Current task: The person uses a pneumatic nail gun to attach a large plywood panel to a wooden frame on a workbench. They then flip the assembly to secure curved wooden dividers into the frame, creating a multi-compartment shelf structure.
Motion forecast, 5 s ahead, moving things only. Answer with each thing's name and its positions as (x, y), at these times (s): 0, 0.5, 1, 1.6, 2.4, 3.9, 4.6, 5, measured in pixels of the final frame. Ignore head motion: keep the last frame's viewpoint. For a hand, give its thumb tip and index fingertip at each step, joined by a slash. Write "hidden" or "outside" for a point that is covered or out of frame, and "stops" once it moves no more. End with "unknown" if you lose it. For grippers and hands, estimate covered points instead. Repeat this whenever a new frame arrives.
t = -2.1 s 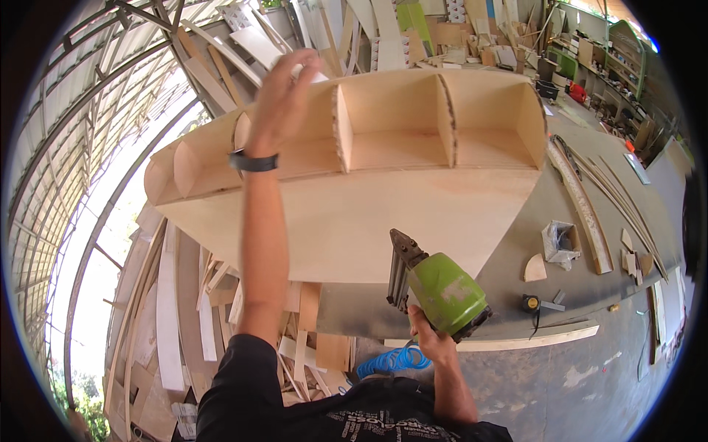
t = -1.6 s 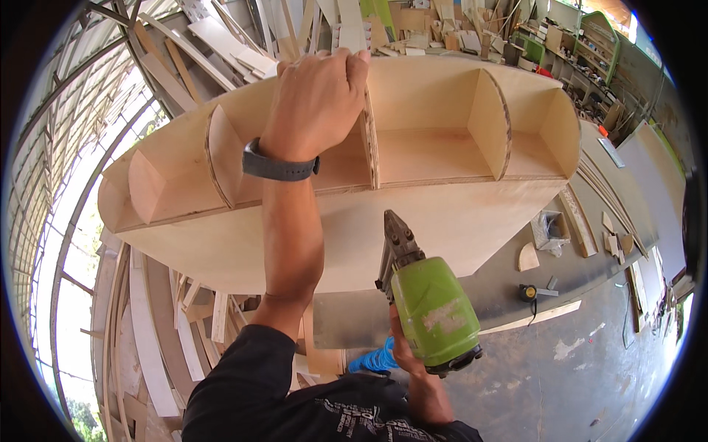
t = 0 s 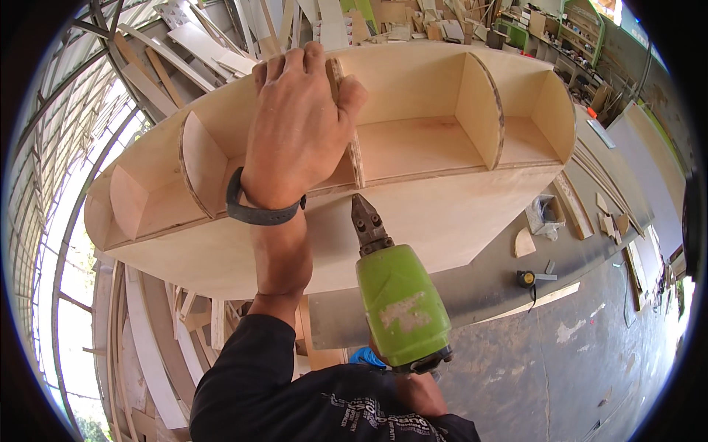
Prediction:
green pneumatic nail gun: (398, 296) (394, 295) (407, 280) (425, 267) (456, 258) (443, 285) (448, 255) (455, 236)
plywood shelf assembly with curved dividers: (343, 188) (339, 186) (353, 183) (348, 179) (348, 182) (334, 174) (302, 186) (291, 211)
left hand: (346, 82)/(311, 51) (344, 84)/(312, 60) (341, 79)/(313, 53) (337, 81)/(309, 57) (337, 79)/(312, 59) (83, 242)/(81, 235) (121, 289)/(130, 272) (139, 349)/(142, 328)
right hand: (365, 316)/(368, 301) (361, 308)/(363, 295) (368, 305)/(364, 295) (392, 287)/(391, 288) (421, 274)/(421, 276) (418, 301)/(423, 292) (428, 269)/(435, 258) (435, 252)/(439, 238)

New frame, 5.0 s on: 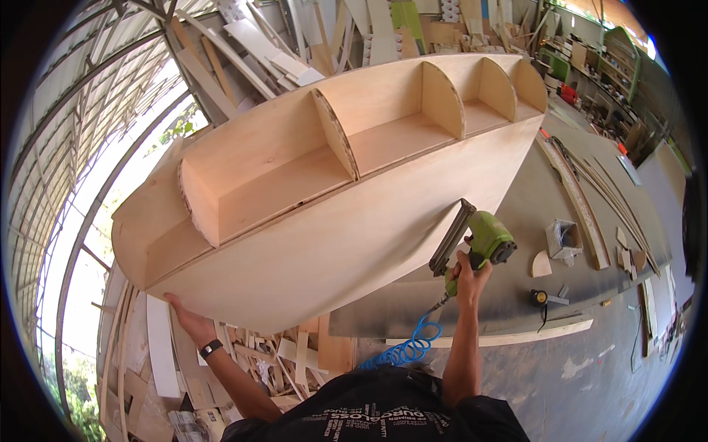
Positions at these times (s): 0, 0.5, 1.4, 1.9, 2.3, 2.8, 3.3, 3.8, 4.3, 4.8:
green pneumatic nail gun: (479, 241) (450, 260) (412, 259) (411, 265) (402, 269) (400, 270) (394, 273) (388, 272) (398, 260) (390, 260)
plywood shelf assembly with curved dividers: (337, 197) (337, 204) (337, 192) (338, 195) (341, 194) (350, 192) (348, 195) (362, 190) (372, 184) (369, 184)
left hand: (164, 292)/(171, 277) (183, 212)/(156, 180) (341, 93)/(317, 96) (340, 85)/(315, 95) (338, 90)/(321, 96) (334, 89)/(310, 97) (335, 91)/(308, 95) (337, 94)/(309, 100) (332, 95)/(305, 99) (331, 95)/(303, 100)
right hand: (459, 253)/(465, 241) (416, 284)/(420, 282) (379, 283)/(383, 296) (381, 292)/(380, 298) (378, 295)/(374, 293) (368, 296)/(365, 297) (366, 301)/(362, 294) (366, 302)/(364, 293) (372, 288)/(371, 280) (373, 292)/(373, 283)

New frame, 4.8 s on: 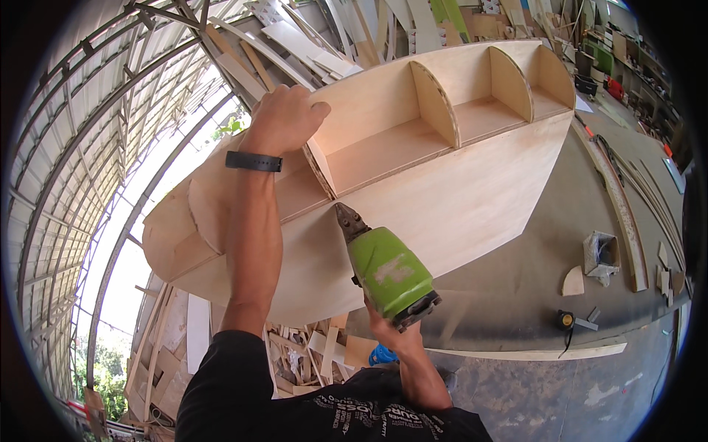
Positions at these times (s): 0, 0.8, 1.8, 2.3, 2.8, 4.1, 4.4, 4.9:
green pneumatic nail gun: (387, 270) (435, 250) (445, 246) (454, 244) (462, 250) (336, 319) (333, 306) (315, 309)
plywood shelf assembly with curved dividers: (363, 193) (369, 188) (371, 186) (372, 187) (373, 186) (279, 232) (276, 232) (282, 235)
left hand: (321, 107)/(300, 113) (320, 105)/(299, 113) (320, 106)/(297, 115) (320, 104)/(296, 114) (320, 104)/(298, 113) (224, 173)/(219, 160) (216, 174)/(213, 158) (218, 173)/(213, 159)
right hand: (366, 300)/(367, 291) (404, 268)/(404, 285) (416, 265)/(416, 279) (422, 263)/(422, 279) (427, 270)/(428, 285) (306, 331)/(309, 333) (308, 326)/(304, 315) (294, 335)/(299, 322)

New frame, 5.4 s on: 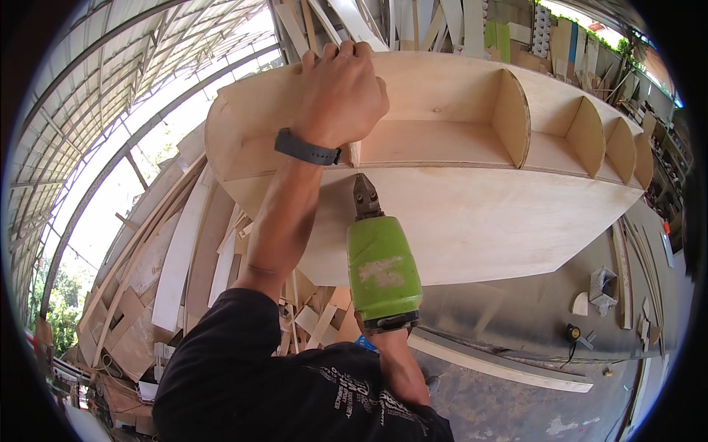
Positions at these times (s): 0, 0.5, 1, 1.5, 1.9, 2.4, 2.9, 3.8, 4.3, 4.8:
green pneumatic nail gun: (382, 263) (379, 257) (392, 255) (384, 251) (447, 256) (453, 249) (460, 252) (486, 249) (499, 246) (421, 249)
plywood shelf assembly with curved dividers: (426, 177) (434, 175) (437, 170) (433, 168) (440, 166) (450, 167) (453, 165) (454, 166) (453, 166) (443, 167)
left hand: (366, 79)/(359, 65) (366, 79)/(357, 66) (367, 78)/(359, 62) (369, 77)/(357, 64) (377, 75)/(364, 57) (388, 77)/(374, 54) (384, 77)/(371, 53) stops
right hand: (349, 300)/(362, 277) (345, 295)/(357, 280) (356, 283)/(363, 271) (363, 278)/(363, 268) (404, 265)/(400, 275) (418, 259)/(418, 266) (424, 258)/(422, 269) (449, 256)/(448, 260) (459, 253)/(462, 252) (392, 272)/(391, 262)

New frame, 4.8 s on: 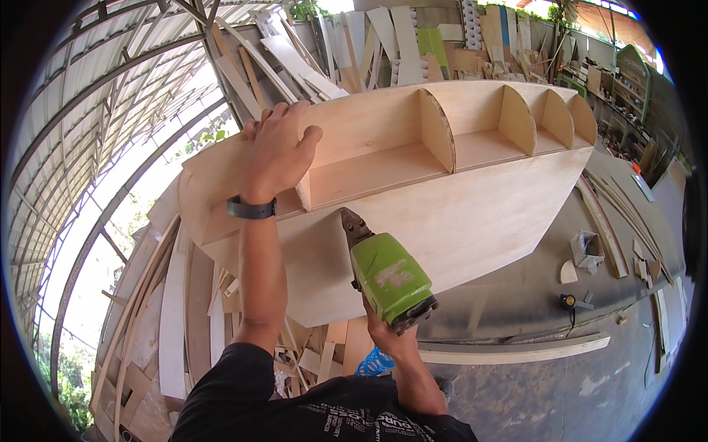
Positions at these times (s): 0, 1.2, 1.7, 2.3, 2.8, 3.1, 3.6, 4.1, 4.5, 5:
green pneumatic nail gun: (387, 274) (381, 282) (427, 279) (416, 327) (348, 341) (340, 341) (332, 343) (327, 341) (329, 335) (362, 318)
plywood shelf assembly with curved dividers: (387, 197) (378, 197) (393, 197) (401, 212) (394, 218) (391, 221) (393, 221) (389, 219) (387, 217) (384, 214)
left hand: (313, 130)/(304, 107) (195, 196)/(214, 179) (219, 199)/(248, 185) (231, 188)/(226, 148) (225, 208)/(223, 162) (223, 208)/(224, 163) stops
right hand: (366, 301)/(363, 292) (355, 299)/(361, 312) (396, 292)/(403, 280) (378, 339)/(379, 343) (316, 380)/(325, 348) (310, 379)/(319, 354) (311, 376)/(315, 354) (310, 374)/(313, 349) (313, 370)/(314, 347) (334, 336)/(338, 347)

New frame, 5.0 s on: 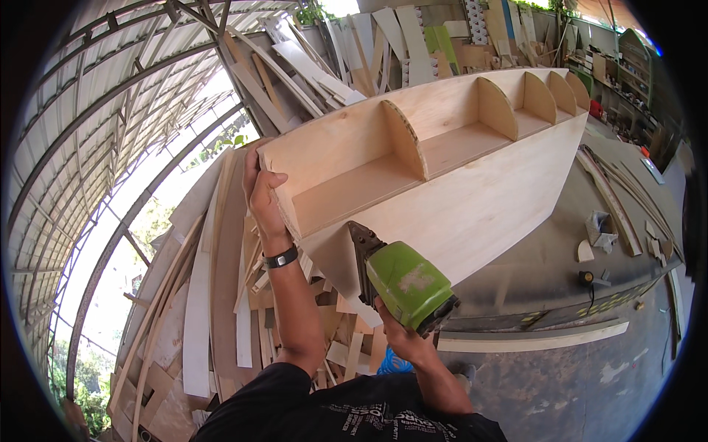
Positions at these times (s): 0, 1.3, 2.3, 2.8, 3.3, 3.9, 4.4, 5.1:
green pneumatic nail gun: (404, 282) (439, 264) (458, 257) (461, 254) (500, 261) (553, 270) (542, 269) (545, 273)
plywood shelf assembly with curved dividers: (415, 193) (415, 190) (415, 191) (413, 191) (435, 182) (462, 170) stops
left hand: (275, 175)/(275, 143) (274, 175)/(273, 143) (271, 177)/(270, 143) (268, 178)/(268, 144) (265, 173)/(261, 142) (337, 302)/(348, 219) unknown
right hand: (379, 300)/(381, 312) (408, 284)/(410, 281) (425, 274)/(428, 273) (428, 271)/(431, 278) (472, 275)/(477, 261) (552, 266)/(549, 271) (545, 268)/(540, 274) (546, 278)/(551, 288)

